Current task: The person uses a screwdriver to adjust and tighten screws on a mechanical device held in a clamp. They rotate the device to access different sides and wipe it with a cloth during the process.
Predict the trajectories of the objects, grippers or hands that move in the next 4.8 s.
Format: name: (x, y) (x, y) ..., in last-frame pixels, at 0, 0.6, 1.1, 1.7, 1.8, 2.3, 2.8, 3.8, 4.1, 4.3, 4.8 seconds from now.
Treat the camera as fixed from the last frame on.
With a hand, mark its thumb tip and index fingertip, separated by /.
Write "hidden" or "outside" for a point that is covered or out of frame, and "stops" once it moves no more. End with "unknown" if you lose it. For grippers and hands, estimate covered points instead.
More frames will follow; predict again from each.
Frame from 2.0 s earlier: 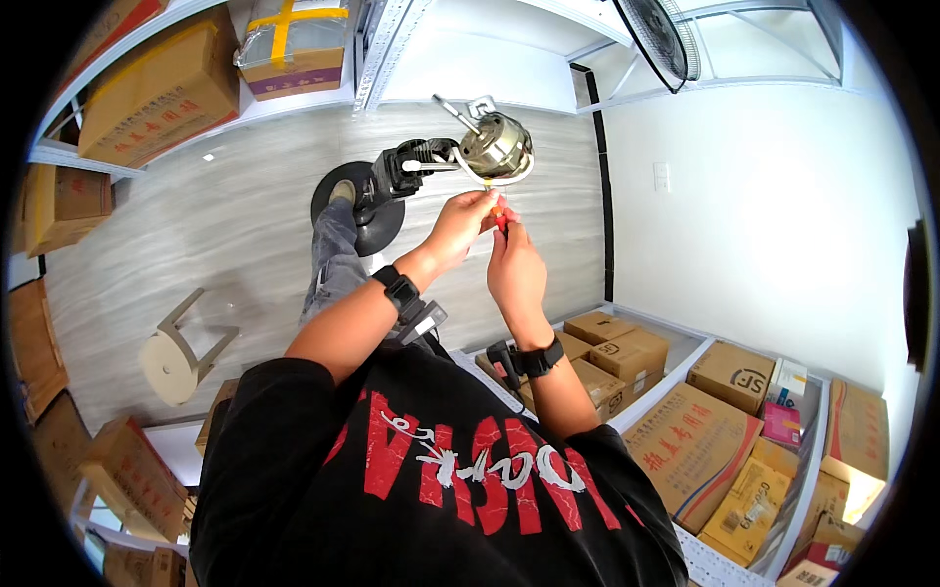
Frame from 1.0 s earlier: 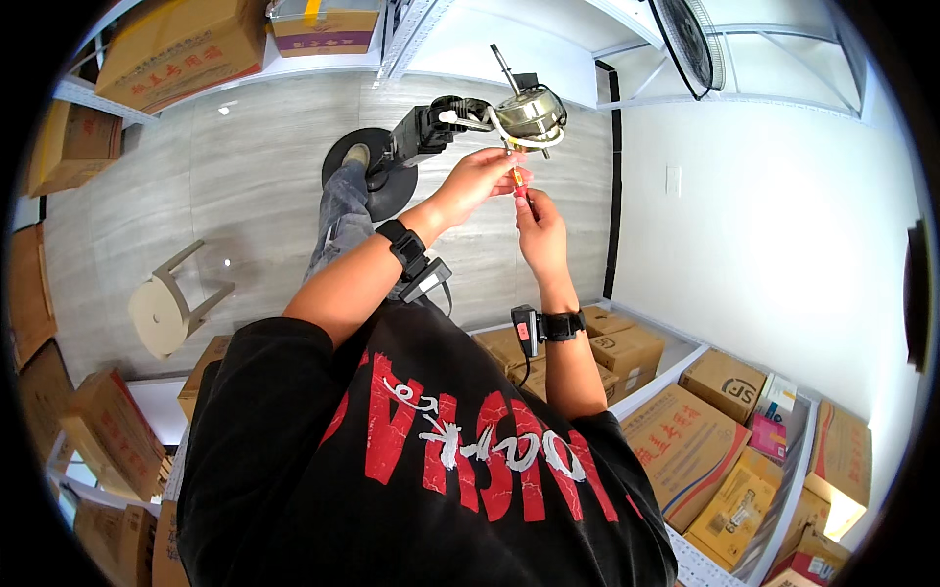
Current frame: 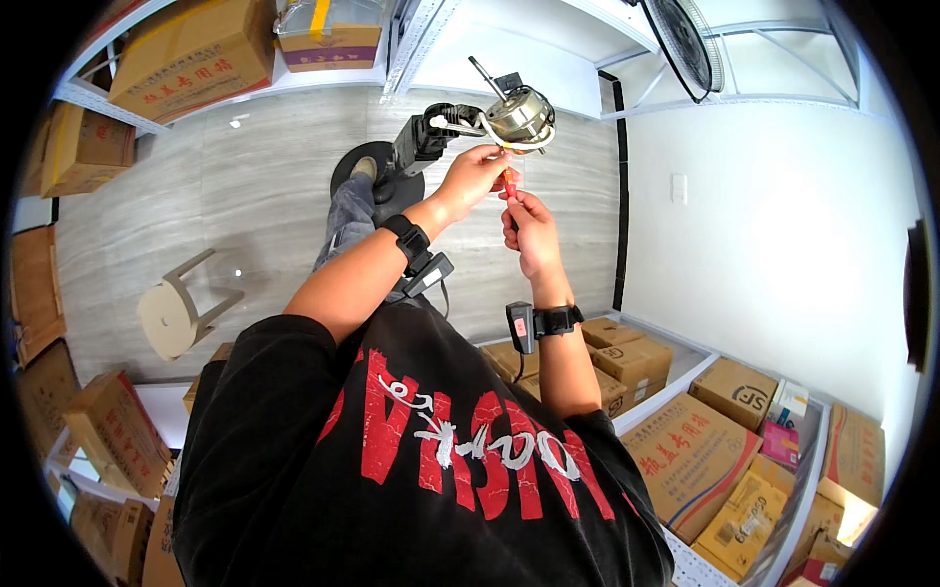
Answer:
red and black screwdriver: (511, 192) (504, 193) (501, 184) (492, 178) (491, 177) (498, 175) (506, 175) (510, 200) (508, 192) (511, 192) (523, 200)
left hand: (509, 155)/(516, 157) (493, 152)/(503, 155) (491, 152)/(501, 154) (487, 142)/(497, 147) (487, 141)/(498, 147) (494, 141)/(505, 150) (493, 142)/(511, 149) (524, 154)/(513, 154) (528, 158)/(510, 152) (531, 156)/(510, 153) (527, 158)/(502, 161)
right hand: (511, 199)/(501, 200) (505, 201)/(494, 200) (502, 192)/(491, 193) (502, 184)/(484, 193) (500, 183)/(483, 190) (491, 184)/(484, 203) (501, 185)/(512, 200) (517, 185)/(506, 216) (511, 188)/(499, 218) (510, 192)/(506, 217) (512, 198)/(524, 214)

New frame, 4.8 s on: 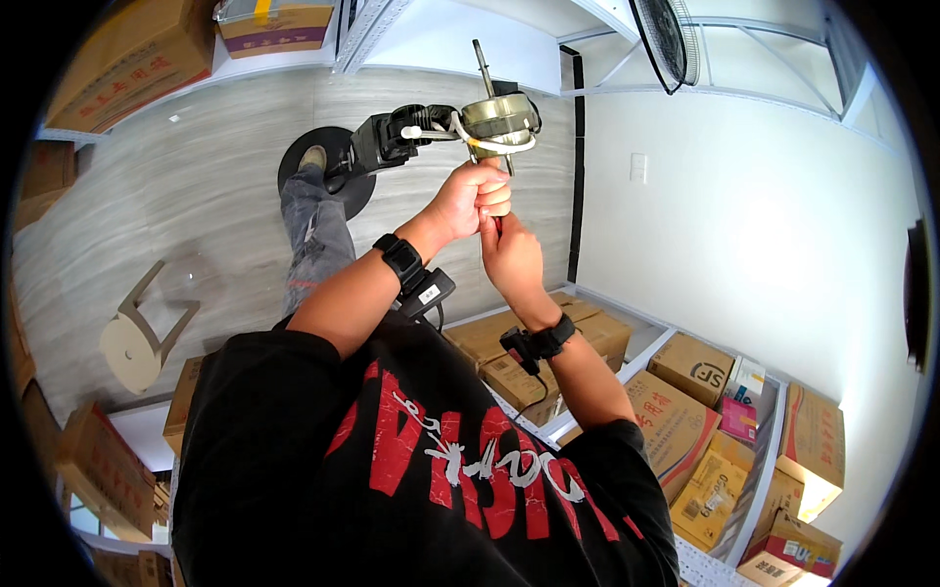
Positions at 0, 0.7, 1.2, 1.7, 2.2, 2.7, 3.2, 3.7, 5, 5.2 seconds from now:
red and black screwdriver: (496, 220) (486, 204) (478, 220) (475, 202) (468, 213) (464, 218) (459, 218) (458, 216) (474, 211) (479, 212)
metal fan motor on black pedestal stand: (498, 123) (498, 123) (498, 123) (498, 123) (495, 141) (494, 149) (496, 141) stops
left hand: (503, 175)/(475, 178) (502, 173)/(488, 183) (491, 169)/(471, 177) (444, 161)/(432, 151) (456, 122)/(461, 120) (460, 138)/(451, 135) (443, 141)/(449, 126) (461, 118)/(443, 120) (453, 137)/(446, 142) (453, 137)/(445, 142)
right hand: (484, 216)/(496, 230) (486, 218)/(478, 232) (489, 214)/(469, 239) (478, 218)/(470, 225) (476, 227)/(460, 228) (464, 228)/(464, 230) (460, 227)/(460, 228) (460, 225)/(456, 227) (469, 222)/(475, 223) (475, 221)/(481, 222)

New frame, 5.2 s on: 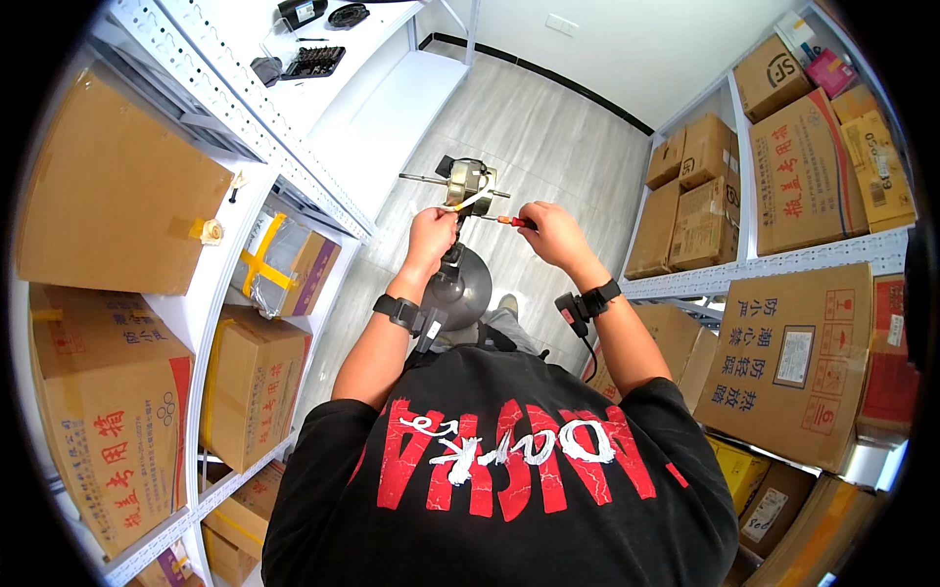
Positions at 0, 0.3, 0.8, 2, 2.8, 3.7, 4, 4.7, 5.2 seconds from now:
red and black screwdriver: (517, 222) (514, 220) (508, 226) (511, 215) (511, 215) (509, 212) (513, 212) (522, 211) (543, 209)
long metal screw: hidden hidden hidden hidden hidden hidden hidden (484, 212) (508, 204)
left hand: (455, 212)/(456, 220) (452, 213)/(453, 221) (443, 221)/(446, 227) (445, 223)/(448, 226) (446, 224)/(448, 227) (443, 226)/(445, 228) (429, 232)/(434, 236) (439, 239)/(440, 236) (434, 243)/(433, 240)
right hand: (522, 228)/(526, 223) (520, 228)/(524, 222) (516, 232)/(519, 224) (521, 223)/(520, 217) (522, 219)/(518, 209) (522, 216)/(518, 209) (522, 217)/(517, 208) (528, 217)/(525, 212) (554, 214)/(552, 211)

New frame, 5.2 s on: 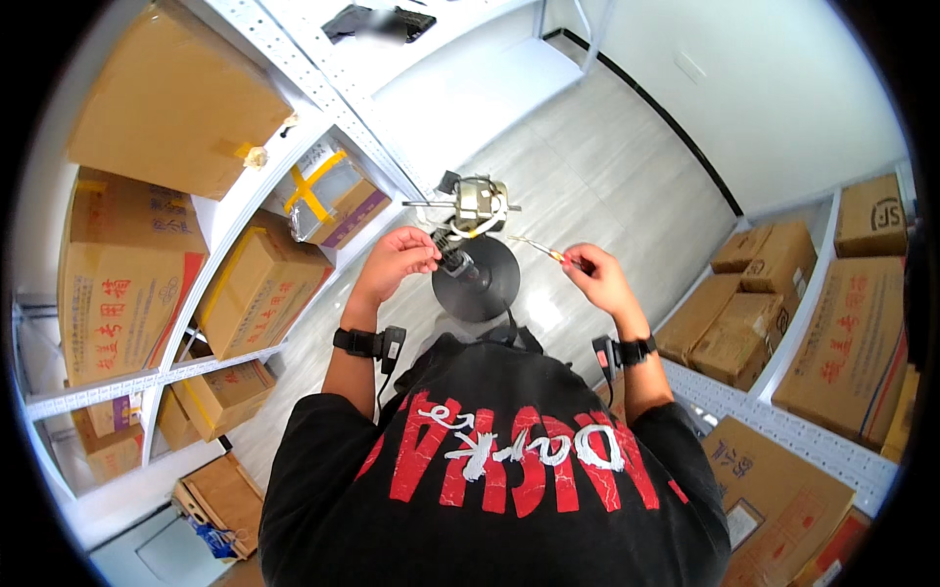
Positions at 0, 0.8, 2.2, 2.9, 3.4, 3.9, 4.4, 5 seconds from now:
red and black screwdriver: (558, 257) (523, 177) (591, 300) (590, 296) (605, 273) (570, 273) (539, 268) (485, 274)
metal fan motor on black pedestal stand: (480, 205) (480, 205) (480, 205) (480, 205) (480, 205) (486, 196) (465, 220) (457, 220)
long metal screw: (519, 239) (464, 138) hidden (362, 23) hidden hidden hidden hidden
left hand: (429, 248)/(430, 244) (437, 132)/(446, 130) (413, 30)/(414, 28) (422, 17)/(429, 13) (420, 150)/(427, 138) (504, 209)/(496, 178) (448, 221)/(479, 208) (426, 217)/(463, 210)
right hand: (567, 266)/(568, 262) (527, 191)/(531, 182) (580, 311)/(586, 308) (579, 310)/(591, 302) (602, 284)/(605, 273) (579, 286)/(576, 276) (547, 279)/(542, 271) (485, 283)/(481, 282)

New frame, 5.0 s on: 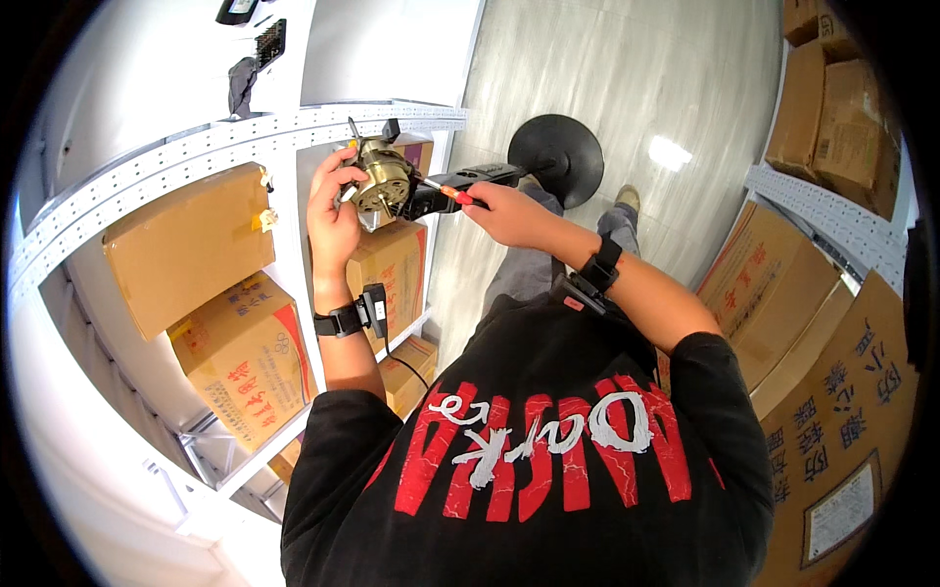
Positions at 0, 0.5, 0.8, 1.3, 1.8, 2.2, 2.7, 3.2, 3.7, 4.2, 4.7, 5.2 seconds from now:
red and black screwdriver: (463, 198) (452, 196) (453, 197) (449, 198) (450, 197) (448, 198) (446, 191) (452, 191) (446, 198) (448, 196) (445, 195) (448, 180)
left hand: (344, 206)/(364, 177) (346, 207)/(364, 176) (348, 207)/(366, 176) (351, 206)/(367, 173) (350, 206)/(365, 175) (349, 206)/(364, 175) (351, 208)/(366, 173) (351, 208)/(365, 175) (351, 209)/(359, 182) (350, 210)/(359, 181) (351, 204)/(357, 179) (372, 200)/(370, 171)
right hand: (465, 210)/(468, 206) (454, 208)/(456, 204) (453, 208)/(457, 203) (453, 212)/(454, 205) (462, 210)/(452, 202) (461, 212)/(449, 204) (449, 195)/(444, 212) (458, 199)/(449, 209) (447, 203)/(439, 212) (449, 201)/(440, 211) (449, 199)/(440, 213) (452, 181)/(458, 207)

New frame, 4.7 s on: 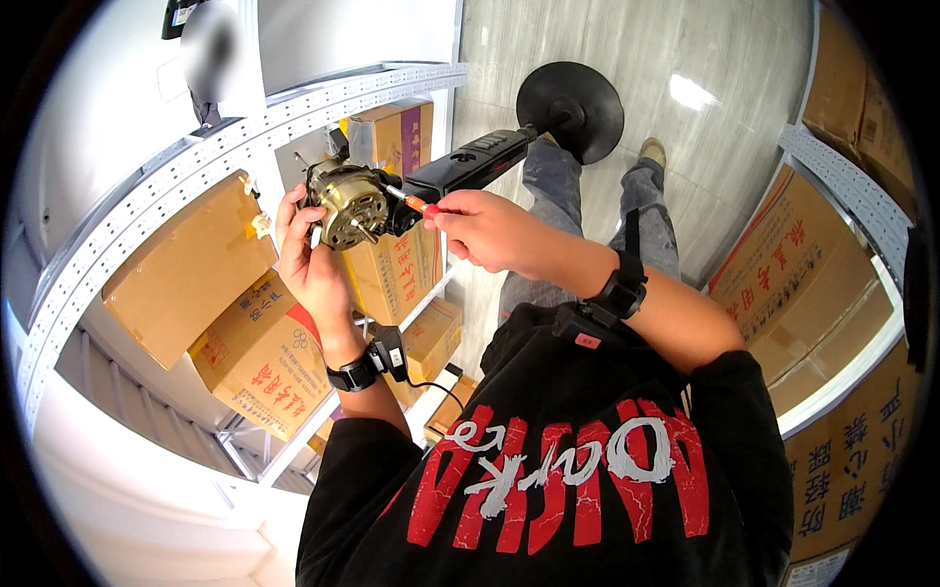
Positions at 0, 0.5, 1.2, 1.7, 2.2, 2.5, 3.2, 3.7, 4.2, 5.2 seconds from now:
red and black screwdriver: (430, 211) (431, 194) (440, 168) (445, 153) (441, 137) (445, 135) (447, 146) (455, 132) (440, 113) (428, 137)
metal fan motor on black pedestal stand: (350, 207) (361, 199) (340, 201) (328, 219) (369, 158) (363, 161) (363, 161) (363, 161) (382, 139) (343, 180)
left hand: (325, 235)/(322, 210) (345, 231)/(334, 202) (355, 213)/(335, 199) (345, 219)/(322, 206) (433, 156)/(446, 127) (398, 129)/(421, 134) (386, 128)/(410, 143) (385, 119)/(409, 140) (399, 117)/(423, 105) (344, 190)/(312, 163)
right hand: (434, 219)/(427, 232) (436, 195)/(447, 226) (438, 178)/(478, 178) (440, 164)/(479, 150) (451, 149)/(485, 133) (449, 151)/(475, 130) (441, 137)/(478, 157) (466, 137)/(492, 113) (447, 115)/(468, 111) (439, 141)/(451, 128)

